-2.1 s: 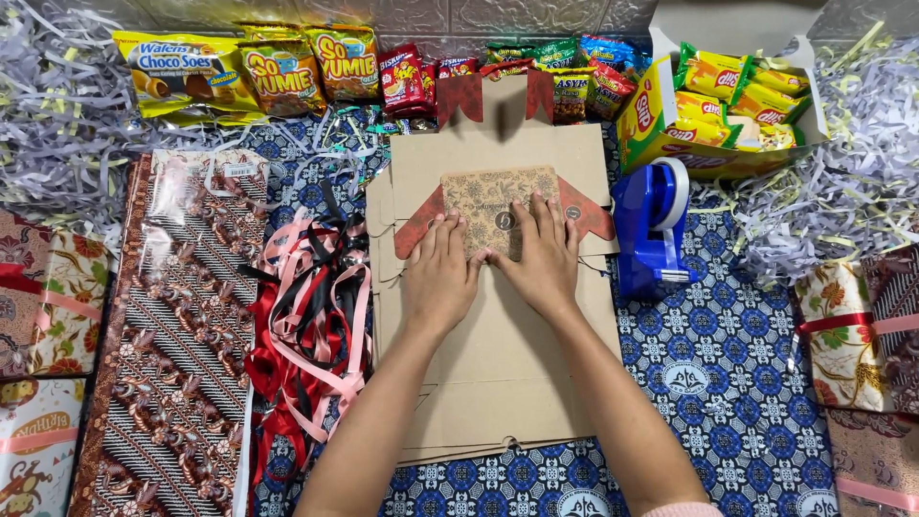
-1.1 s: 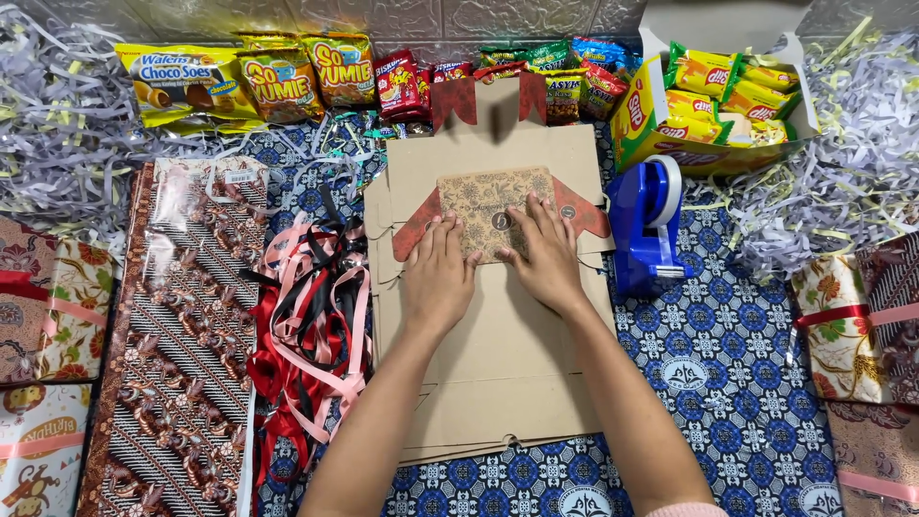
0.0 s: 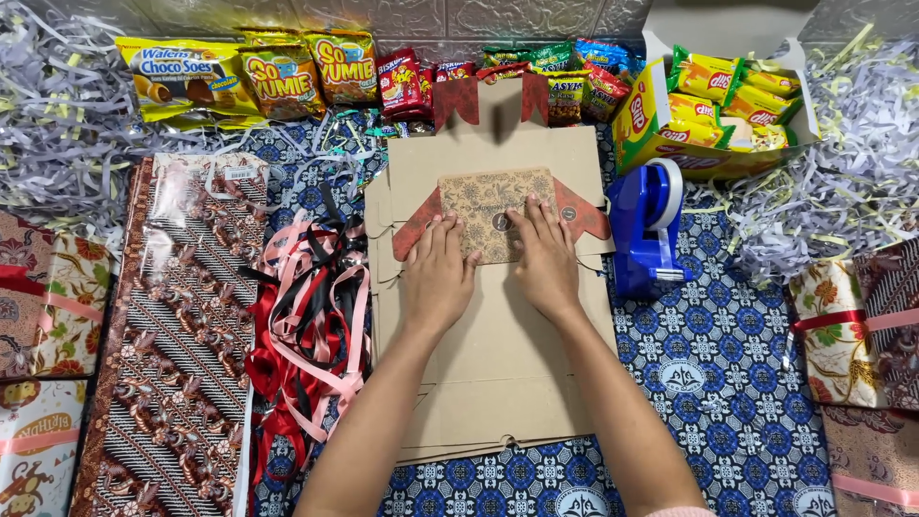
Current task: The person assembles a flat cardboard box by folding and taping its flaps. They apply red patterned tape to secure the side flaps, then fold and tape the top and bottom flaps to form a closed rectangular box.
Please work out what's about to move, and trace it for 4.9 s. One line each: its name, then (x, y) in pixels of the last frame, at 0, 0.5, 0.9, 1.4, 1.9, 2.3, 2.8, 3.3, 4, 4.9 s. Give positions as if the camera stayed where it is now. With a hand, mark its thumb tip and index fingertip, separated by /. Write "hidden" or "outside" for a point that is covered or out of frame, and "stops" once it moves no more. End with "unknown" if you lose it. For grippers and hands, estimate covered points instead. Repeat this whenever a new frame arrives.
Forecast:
left hand: (480, 256)/(460, 227) (476, 253)/(458, 225) (466, 245)/(426, 220) (461, 246)/(425, 216) (461, 241)/(421, 208) (456, 237)/(424, 208) (432, 229)/(412, 209) (424, 232)/(426, 238) (441, 229)/(433, 224) (453, 233)/(443, 225)
right hand: (518, 247)/(509, 212) (533, 238)/(543, 206) (526, 230)/(566, 193) (519, 233)/(564, 194) (527, 224)/(572, 192) (528, 223)/(568, 196) (571, 220)/(564, 209) (580, 228)/(561, 242) (566, 220)/(569, 243) (563, 217)/(566, 223)

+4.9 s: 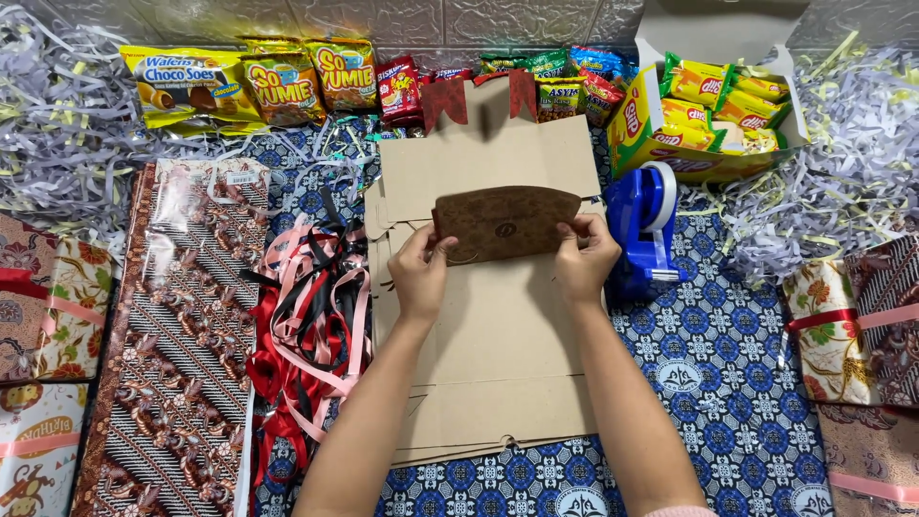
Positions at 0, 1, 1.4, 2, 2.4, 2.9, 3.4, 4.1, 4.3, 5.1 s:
kraft cardboard box blank with red patterned flaps: (495, 192) (485, 191) (496, 183) (492, 185) (486, 189) (484, 191) (486, 197) (486, 199) (484, 202) (481, 205)
left hand: (454, 236)/(443, 228) (431, 230)/(427, 233) (456, 237)/(435, 241) (434, 230)/(428, 244) (429, 229)/(426, 244) (425, 226)/(430, 237) (419, 232)/(425, 247) (428, 233)/(423, 232) (423, 233)/(424, 238) (435, 250)/(425, 227)
right hand: (561, 220)/(564, 226) (536, 230)/(539, 224) (549, 222)/(557, 224) (538, 233)/(554, 247) (540, 223)/(547, 245) (543, 218)/(550, 233) (549, 218)/(549, 220) (568, 219)/(563, 230) (556, 223)/(553, 231) (552, 246)/(550, 233)

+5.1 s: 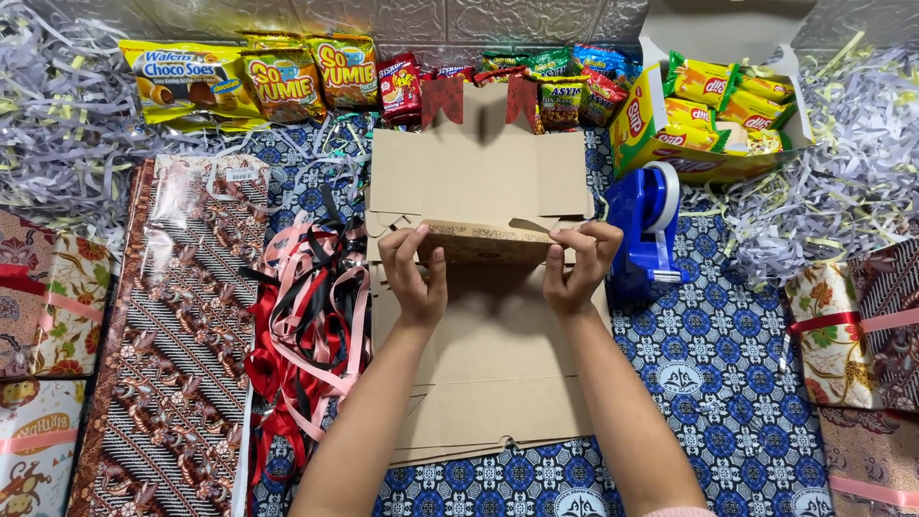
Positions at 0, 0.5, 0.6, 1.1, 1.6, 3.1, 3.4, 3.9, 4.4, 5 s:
left hand: (436, 249)/(426, 226) (425, 262)/(427, 256) (434, 264)/(437, 255) (449, 264)/(445, 250) (463, 264)/(456, 258) (474, 267)/(471, 273) (470, 262)/(467, 273) (440, 244)/(429, 235) (415, 233)/(416, 239) (437, 229)/(429, 239)
right hand: (554, 246)/(552, 233) (550, 263)/(548, 259) (547, 263)/(548, 258) (533, 260)/(538, 250) (527, 253)/(531, 240) (503, 261)/(504, 251) (520, 247)/(521, 250) (558, 218)/(566, 197) (558, 224)/(551, 234) (531, 232)/(529, 230)

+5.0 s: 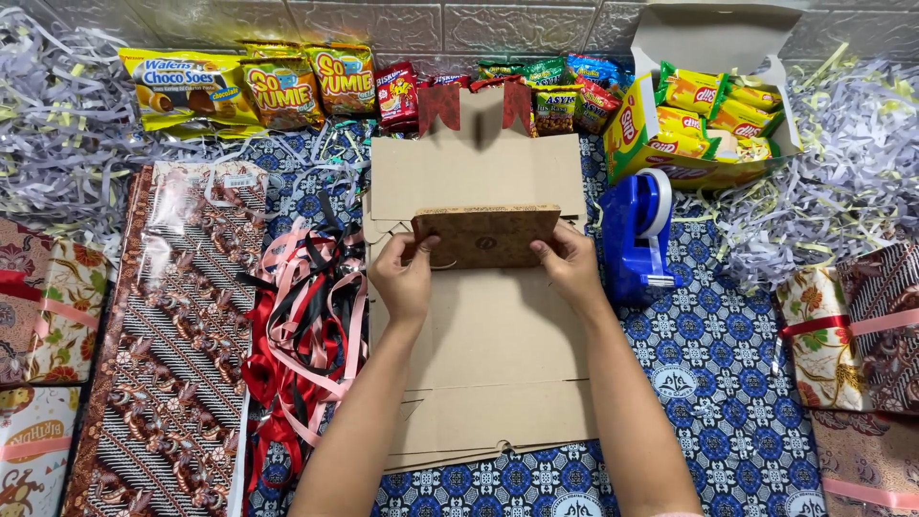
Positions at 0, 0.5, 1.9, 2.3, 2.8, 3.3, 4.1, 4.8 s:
left hand: (435, 234)/(427, 244) (434, 237)/(428, 231) (464, 244)/(435, 225) (429, 241)/(433, 245) (435, 235)/(429, 252) (417, 242)/(423, 252) (418, 238)/(425, 231) (370, 249)/(371, 247)
right hand: (527, 238)/(526, 235) (524, 242)/(531, 243) (548, 222)/(566, 233) (552, 224)/(558, 241) (549, 221)/(554, 246) (552, 231)/(551, 243) (553, 236)/(547, 248) (593, 222)/(571, 210)

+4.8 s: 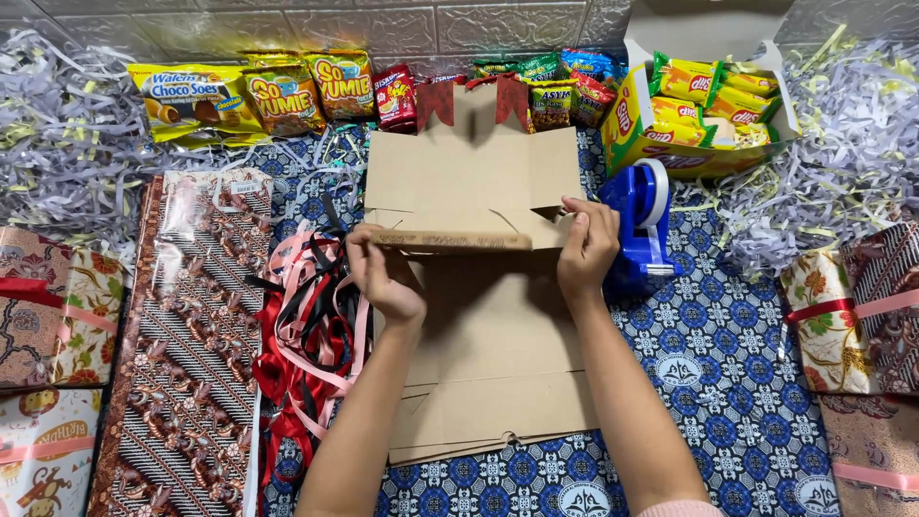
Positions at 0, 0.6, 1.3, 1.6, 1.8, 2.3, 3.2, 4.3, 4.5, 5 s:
kraft cardboard box blank with red patterned flaps: (470, 201) (473, 218) (460, 242) (458, 236) (464, 230) (458, 213) (440, 210) stops
left hand: (369, 246)/(370, 245) (350, 257)/(359, 282) (293, 237)/(287, 243) (313, 256)/(296, 244) (332, 208)/(316, 209) (310, 214)/(309, 200) (482, 249)/(473, 243) (476, 249)/(465, 248) (475, 246)/(466, 246) (467, 246)/(467, 253)
right hand: (587, 212)/(565, 201) (603, 217)/(586, 193) (585, 238)/(581, 258) (557, 253)/(549, 267) (562, 250)/(539, 266) (568, 254)/(547, 260) (545, 234)/(532, 221) (507, 233)/(512, 231) (529, 240)/(504, 233) (537, 243)/(506, 231)

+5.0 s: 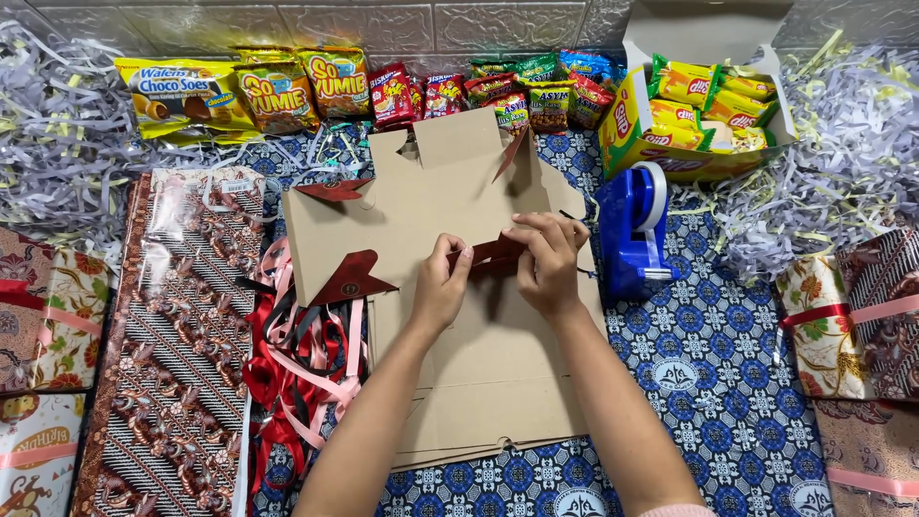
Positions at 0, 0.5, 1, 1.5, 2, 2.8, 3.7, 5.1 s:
kraft cardboard box blank with red patterned flaps: (434, 215) (433, 216) (432, 217) (432, 216) (431, 215) (453, 196) (469, 173) (471, 191)
left hand: (465, 250)/(465, 257) (463, 248)/(463, 256) (463, 246)/(465, 258) (490, 267)/(497, 258) (481, 275)/(501, 277) (466, 292)/(495, 287) (480, 254)/(431, 217) (437, 266)/(433, 231)
right hand: (536, 247)/(504, 235) (514, 240)/(503, 248) (507, 246)/(500, 248) (513, 251)/(497, 254) (544, 231)/(555, 185) (572, 225)/(601, 195) (557, 230)/(577, 193) (589, 233)/(591, 224)

